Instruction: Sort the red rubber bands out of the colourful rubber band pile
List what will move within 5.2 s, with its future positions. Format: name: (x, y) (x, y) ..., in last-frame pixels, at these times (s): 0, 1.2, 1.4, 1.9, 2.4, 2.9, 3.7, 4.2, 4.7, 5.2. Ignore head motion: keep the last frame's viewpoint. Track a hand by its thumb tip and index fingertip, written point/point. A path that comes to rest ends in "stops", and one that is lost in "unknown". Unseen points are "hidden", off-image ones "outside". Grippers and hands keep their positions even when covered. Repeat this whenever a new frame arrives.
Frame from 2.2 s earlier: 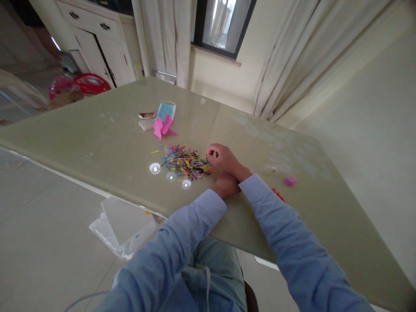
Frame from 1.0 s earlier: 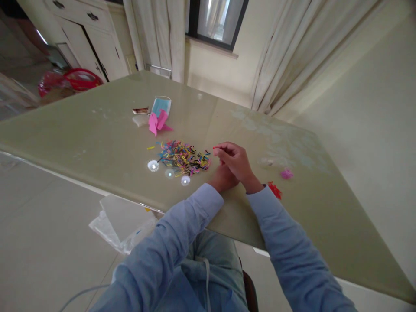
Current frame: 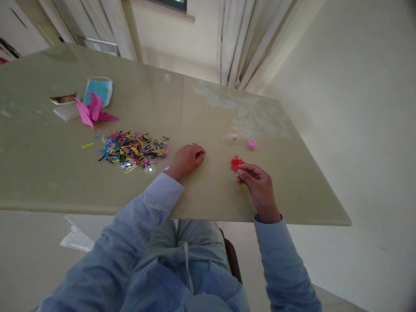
red rubber band: hidden hidden hidden hidden hidden hidden (122, 145) (135, 149) (195, 157) (234, 162)
left hand: (202, 155)/(204, 156) (177, 154)/(181, 153) (150, 151)/(155, 150) (113, 154)/(117, 145) (110, 145)/(116, 143) (123, 143)/(126, 145) (121, 146)/(123, 149) (132, 150)/(142, 146) (194, 156)/(196, 154) (233, 163)/(234, 164)
right hand: (238, 170)/(239, 167) (247, 167)/(248, 167) (247, 167)/(247, 167) (245, 167)/(247, 168) (245, 166)/(248, 168) (243, 166)/(247, 167) (243, 167)/(247, 168) stops

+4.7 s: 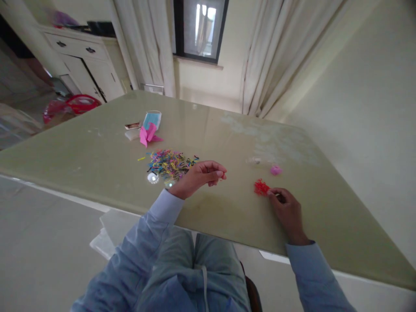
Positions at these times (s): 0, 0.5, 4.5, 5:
red rubber band: (225, 176) (258, 185) hidden hidden
red rubber band: hidden hidden (219, 173) (258, 184)
left hand: (225, 174)/(225, 173) (257, 186)/(258, 187) unknown
right hand: (269, 192)/(270, 193) (271, 192)/(270, 193) (221, 172)/(220, 173) (261, 183)/(259, 182)

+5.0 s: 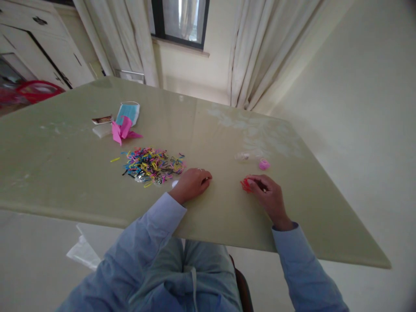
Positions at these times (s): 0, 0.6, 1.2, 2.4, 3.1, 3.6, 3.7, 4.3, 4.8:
red rubber band: hidden hidden hidden hidden hidden hidden hidden (146, 167) (164, 179)
left hand: (207, 180)/(209, 181) (207, 181)/(208, 182) (188, 184)/(191, 183) (130, 172)/(136, 168) (127, 169)/(132, 171) (134, 172)/(137, 173) (134, 172)/(137, 173) (142, 171)/(147, 171) (162, 179)/(163, 179)

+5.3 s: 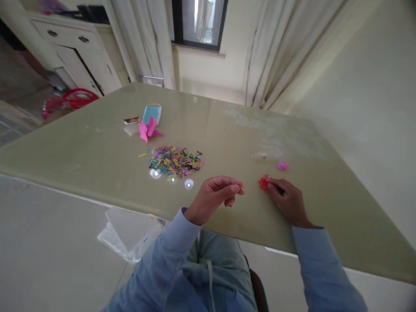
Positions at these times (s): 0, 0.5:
red rubber band: (241, 187) (263, 187)
left hand: (240, 187)/(242, 187) (264, 189)/(263, 188)

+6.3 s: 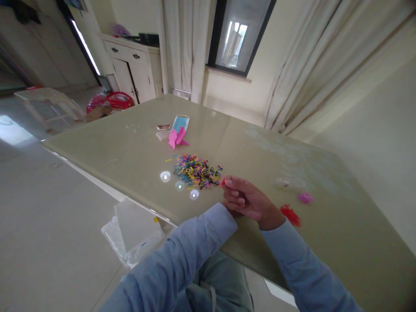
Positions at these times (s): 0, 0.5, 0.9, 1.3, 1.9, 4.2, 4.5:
red rubber band: (223, 183) (259, 200) (287, 207) (297, 212) hidden hidden hidden
left hand: (228, 187)/(229, 184) (254, 201)/(250, 201) (249, 200)/(252, 200) (248, 201)/(251, 201) (231, 198)/(234, 198) (183, 163)/(183, 154) (184, 167)/(188, 164)
right hand: (227, 182)/(229, 186) (264, 201)/(257, 200) (290, 208)/(286, 208) (299, 213)/(296, 214) (298, 216)/(294, 215) unknown

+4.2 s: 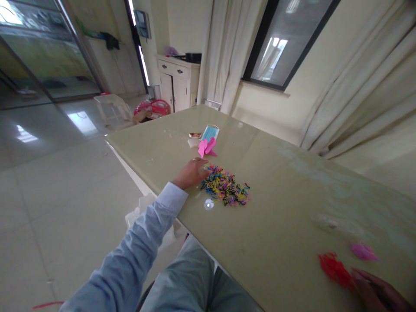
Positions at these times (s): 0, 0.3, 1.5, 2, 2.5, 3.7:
left hand: (210, 173)/(210, 165) (210, 178)/(214, 175) (207, 171)/(210, 173) (206, 169)/(207, 169) (207, 172)/(209, 173) (220, 181)/(215, 180)

